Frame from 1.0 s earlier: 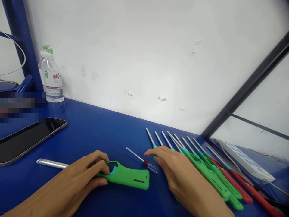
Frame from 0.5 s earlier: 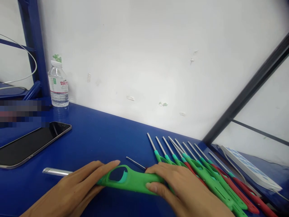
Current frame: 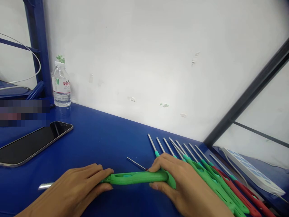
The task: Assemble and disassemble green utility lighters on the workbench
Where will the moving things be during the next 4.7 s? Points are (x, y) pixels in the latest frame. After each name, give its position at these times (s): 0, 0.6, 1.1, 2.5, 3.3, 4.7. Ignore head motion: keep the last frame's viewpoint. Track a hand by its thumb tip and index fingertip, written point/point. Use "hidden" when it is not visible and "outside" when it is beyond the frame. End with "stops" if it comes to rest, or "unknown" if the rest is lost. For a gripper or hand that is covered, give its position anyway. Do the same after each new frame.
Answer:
green lighter body (lower shell): (135, 179) (122, 190) (125, 190) (133, 186) (134, 191) (132, 183)
green lighter cover shell: hidden hidden hidden (154, 155) (132, 170) (134, 162)
metal lighter nozzle with igniter wires: (46, 186) (52, 181) (62, 176) (69, 164) (71, 163) (64, 169)
teal lighter trigger: (125, 183) (127, 190) hidden (123, 180) (124, 186) (124, 179)
clear lighter fuel tank: hidden hidden hidden (145, 184) (146, 192) (143, 181)
left hand: (106, 191)/(112, 171) (114, 186)/(112, 187) (115, 181)/(114, 184) (102, 170)/(112, 171) (100, 173)/(112, 180) (96, 173)/(111, 173)
right hand: (154, 183)/(149, 179) (112, 207)/(119, 187) (114, 208)/(125, 186) (153, 156)/(150, 140) (144, 166)/(143, 171) (157, 193)/(152, 191)

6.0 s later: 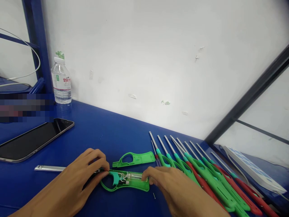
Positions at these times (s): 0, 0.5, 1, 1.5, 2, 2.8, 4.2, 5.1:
green lighter body (lower shell): (126, 181) (125, 181) (125, 181) (125, 181) (124, 182) (122, 187) (121, 186) (124, 185)
metal lighter nozzle with igniter wires: (56, 169) (54, 171) (54, 171) (54, 172) (83, 170) (69, 161) (69, 161) (64, 159)
teal lighter trigger: (115, 178) (114, 178) (113, 178) (114, 178) (110, 162) (103, 155) stops
clear lighter fuel tank: (135, 177) (134, 176) (134, 176) (133, 175) (135, 178) (129, 180) (130, 178) (138, 173)
left hand: (109, 168)/(108, 172) (108, 166)/(106, 174) (107, 165)/(106, 171) (110, 168)/(107, 175) (102, 162)/(100, 161) (106, 171)/(122, 170) (98, 177)/(123, 171) (107, 167)/(112, 171)
right hand: (162, 191)/(144, 190) (160, 191)/(146, 195) (150, 185)/(148, 195) (143, 192)/(137, 187) (145, 184)/(140, 186) (133, 185)/(130, 185) (131, 181)/(129, 182) (142, 176)/(138, 181)

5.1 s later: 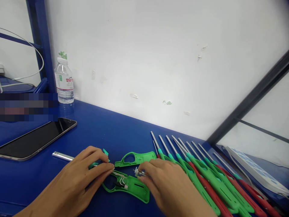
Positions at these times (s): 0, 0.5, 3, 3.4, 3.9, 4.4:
green lighter body (lower shell): (126, 184) (126, 185) (126, 185) (126, 185) (125, 176) (145, 144)
metal lighter nozzle with igniter wires: (68, 158) (68, 158) (118, 141) (122, 135) (123, 139) hidden
left hand: (110, 166)/(115, 170) (106, 160)/(114, 162) (83, 140)/(116, 138) (113, 137)/(119, 132) (115, 132)/(122, 136) (138, 141)/(142, 134)
right hand: (144, 176)/(140, 181) (143, 176)/(137, 173) (154, 174)/(150, 173) (135, 181)/(145, 179) (137, 183)/(132, 180) (157, 141)/(148, 143)

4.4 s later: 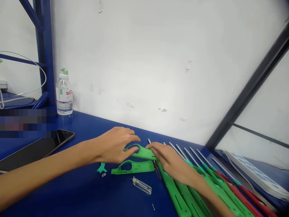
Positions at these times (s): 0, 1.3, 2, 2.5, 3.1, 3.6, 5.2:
green lighter body (lower shell): (142, 153) (138, 165) (139, 126) stops
green lighter cover shell: (134, 168) (138, 169) (138, 128) stops
metal lighter nozzle with igniter wires: hidden (112, 146) (112, 146) (112, 146) (112, 146) (117, 130) (120, 129)
clear lighter fuel tank: (142, 186) (142, 186) (142, 186) (142, 186) (140, 183) (139, 164) (133, 164)
left hand: (135, 150)/(139, 142) (126, 172)/(126, 163) (131, 129)/(131, 124) (132, 129)/(132, 125) (111, 147)/(114, 141) (116, 135)/(118, 128) outside/(153, 198)
right hand: (153, 149)/(145, 151) (140, 175)/(141, 164) (162, 137)/(156, 135) (158, 141)/(152, 138) (136, 187)/(149, 180) (140, 167)/(144, 165) (150, 162)/(154, 158)

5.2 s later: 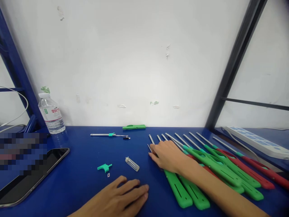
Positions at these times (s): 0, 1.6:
green utility lighter: (173, 180) (162, 165)
left hand: outside/(155, 193) (123, 143)/(142, 141)
right hand: (150, 157)/(154, 152) (150, 132)/(153, 139)

